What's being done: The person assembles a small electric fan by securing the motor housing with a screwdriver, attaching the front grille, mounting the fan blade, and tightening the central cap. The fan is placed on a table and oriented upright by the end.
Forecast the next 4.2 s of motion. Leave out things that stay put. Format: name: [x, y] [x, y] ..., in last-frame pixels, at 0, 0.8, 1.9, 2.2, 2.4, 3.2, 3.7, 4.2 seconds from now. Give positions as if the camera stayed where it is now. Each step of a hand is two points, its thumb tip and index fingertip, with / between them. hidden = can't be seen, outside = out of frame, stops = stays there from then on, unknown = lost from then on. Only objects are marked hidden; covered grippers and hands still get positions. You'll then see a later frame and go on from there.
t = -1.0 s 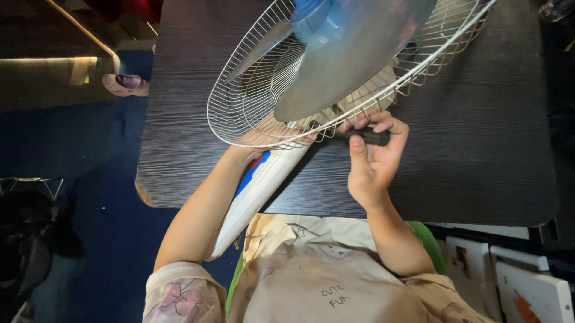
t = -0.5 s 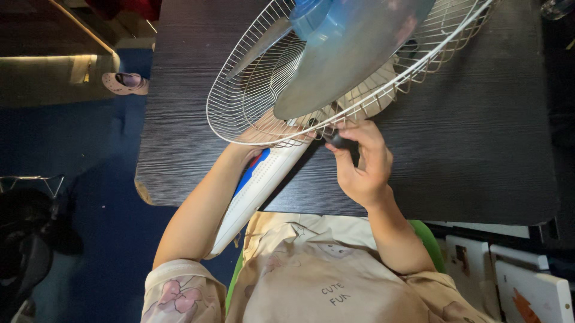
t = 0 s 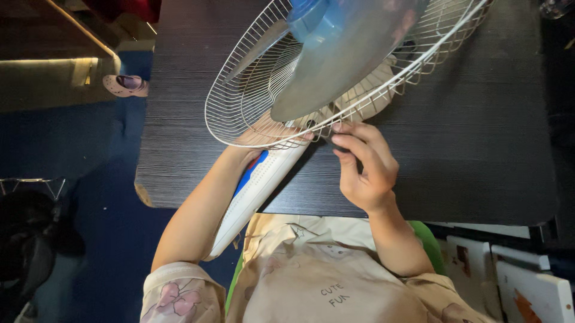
left hand: [311, 141]/[311, 110] [310, 141]/[307, 108] [312, 139]/[311, 112] [312, 140]/[308, 104] [310, 137]/[308, 106] [302, 132]/[302, 123] [302, 129]/[307, 113] [299, 126]/[304, 113]
right hand: [337, 144]/[342, 135] [335, 147]/[345, 145] [344, 147]/[355, 139] [344, 147]/[358, 140] [354, 141]/[361, 137] [343, 143]/[357, 136] [350, 136]/[357, 130] [345, 137]/[351, 132]

